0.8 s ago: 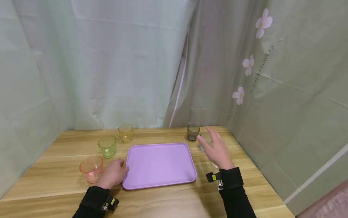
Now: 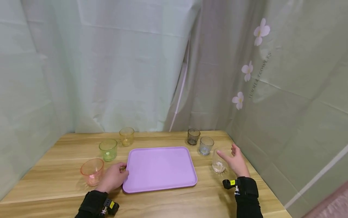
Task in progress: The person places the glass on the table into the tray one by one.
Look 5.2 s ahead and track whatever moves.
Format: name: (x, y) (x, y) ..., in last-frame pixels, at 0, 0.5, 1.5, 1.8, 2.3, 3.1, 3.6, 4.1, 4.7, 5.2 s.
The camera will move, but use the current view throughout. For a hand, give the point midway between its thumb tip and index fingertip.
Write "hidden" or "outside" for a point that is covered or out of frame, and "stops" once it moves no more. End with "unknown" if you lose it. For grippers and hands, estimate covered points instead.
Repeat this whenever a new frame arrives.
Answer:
clear glass mug: (220, 160) (220, 160) (220, 160) (220, 160) (221, 159) (219, 149) (214, 147) (210, 144) (205, 141) (200, 141)
right hand: (221, 148) (216, 154) unknown

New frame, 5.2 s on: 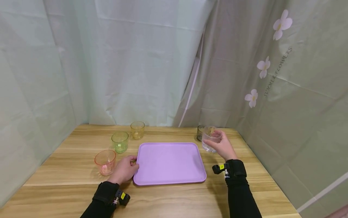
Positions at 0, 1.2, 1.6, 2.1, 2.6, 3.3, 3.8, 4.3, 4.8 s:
clear glass mug: (210, 139) (199, 137) (196, 138) (190, 140) (185, 141) (179, 143) (175, 142) (170, 142) (165, 143)
right hand: (204, 136) (192, 135) (188, 136) (183, 138) (178, 140) (173, 140) (168, 140) (164, 140) (159, 140)

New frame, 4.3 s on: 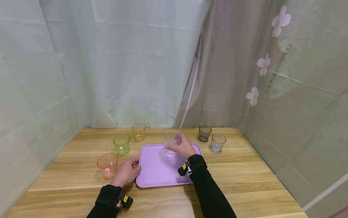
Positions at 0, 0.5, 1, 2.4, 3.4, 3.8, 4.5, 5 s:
clear glass mug: (171, 143) (167, 144) (161, 145) (153, 145) stops
right hand: (165, 141) (161, 141) (155, 142) (147, 143) (151, 142) (154, 139) (165, 129) (172, 129)

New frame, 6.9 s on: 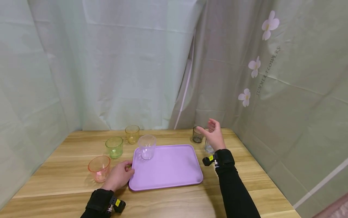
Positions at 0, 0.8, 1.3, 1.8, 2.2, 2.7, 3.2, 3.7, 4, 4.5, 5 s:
blue-gray glass tumbler: (210, 145) (210, 145) (210, 145) (210, 145) (211, 144) (211, 144) (213, 144) (213, 143) (213, 141) (213, 139) (212, 137)
right hand: (199, 124) (210, 126) (211, 133) (208, 138) (206, 140) (206, 142) (207, 142) (207, 141) (207, 140) (207, 137) (206, 134)

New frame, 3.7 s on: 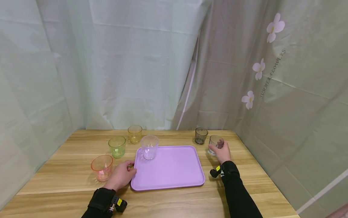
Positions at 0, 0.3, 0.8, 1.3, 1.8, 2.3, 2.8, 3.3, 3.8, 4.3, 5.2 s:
blue-gray glass tumbler: (215, 145) (216, 143) (215, 141) (215, 138) (213, 137) (213, 137) (212, 136) (209, 133) (206, 132) (201, 131) (194, 131)
right hand: (210, 143) (210, 141) (209, 139) (208, 136) (206, 135) (206, 135) (206, 134) (203, 132) (199, 130) (195, 129) (188, 129)

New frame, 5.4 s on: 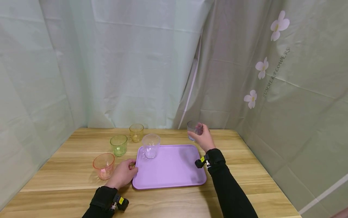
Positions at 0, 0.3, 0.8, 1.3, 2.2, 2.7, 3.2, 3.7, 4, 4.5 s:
blue-gray glass tumbler: (194, 131) (191, 132) (188, 135) (186, 137) (180, 142) (176, 143) (173, 144) stops
right hand: (188, 129) (184, 131) (181, 133) (179, 135) (173, 140) (169, 141) (167, 144) (167, 145) (167, 145) (170, 144)

